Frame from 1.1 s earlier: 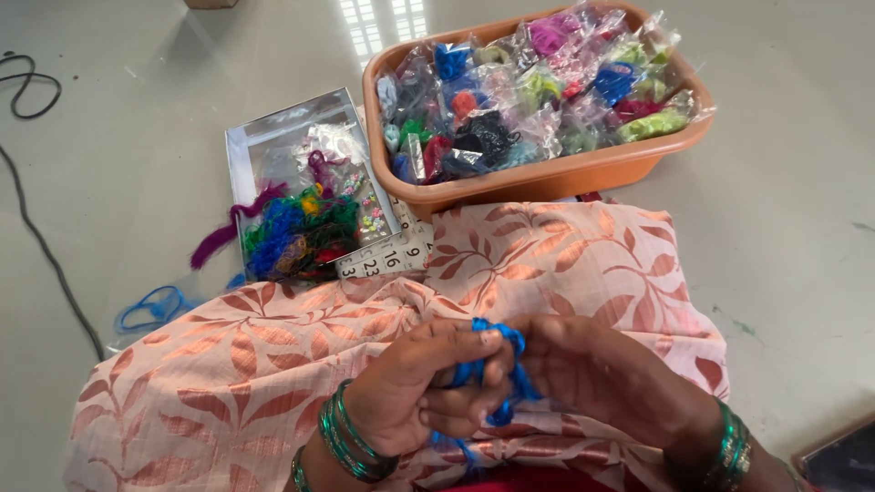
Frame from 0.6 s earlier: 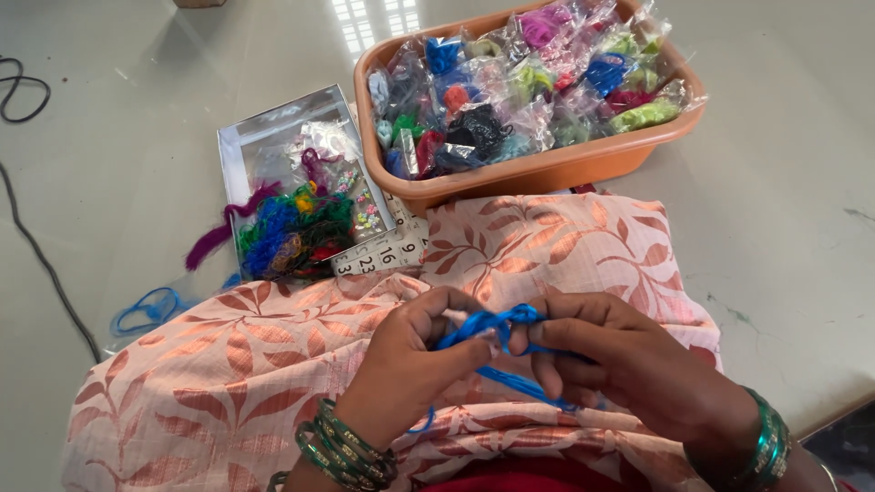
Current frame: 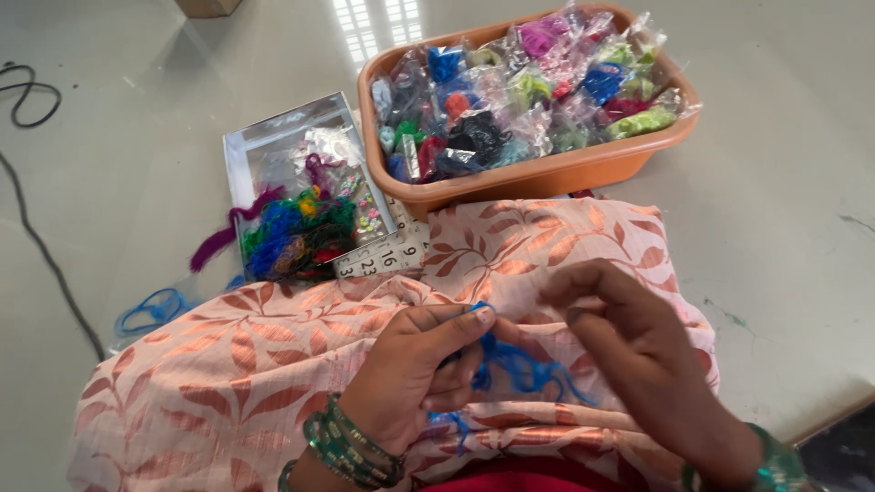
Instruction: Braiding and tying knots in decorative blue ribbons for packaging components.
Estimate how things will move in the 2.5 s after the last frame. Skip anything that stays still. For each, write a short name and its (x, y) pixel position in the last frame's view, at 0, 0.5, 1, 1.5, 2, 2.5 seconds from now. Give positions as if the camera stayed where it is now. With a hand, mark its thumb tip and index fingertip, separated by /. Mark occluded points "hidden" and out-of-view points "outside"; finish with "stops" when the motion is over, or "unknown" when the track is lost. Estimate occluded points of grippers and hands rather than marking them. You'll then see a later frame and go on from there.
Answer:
blue ribbon: (495, 353) (504, 347) (548, 313) (526, 312) (522, 333) (510, 325)
left hand: (478, 312)/(504, 339) (498, 316)/(525, 336) (532, 284)/(555, 295) (534, 298)/(530, 298) (442, 370)/(430, 364) (413, 310)/(429, 324)
right hand: (568, 327)/(550, 294) (523, 360)/(492, 303) (727, 291)/(715, 263) (615, 306)/(618, 296) (652, 283)/(647, 280) (622, 332)/(627, 273)

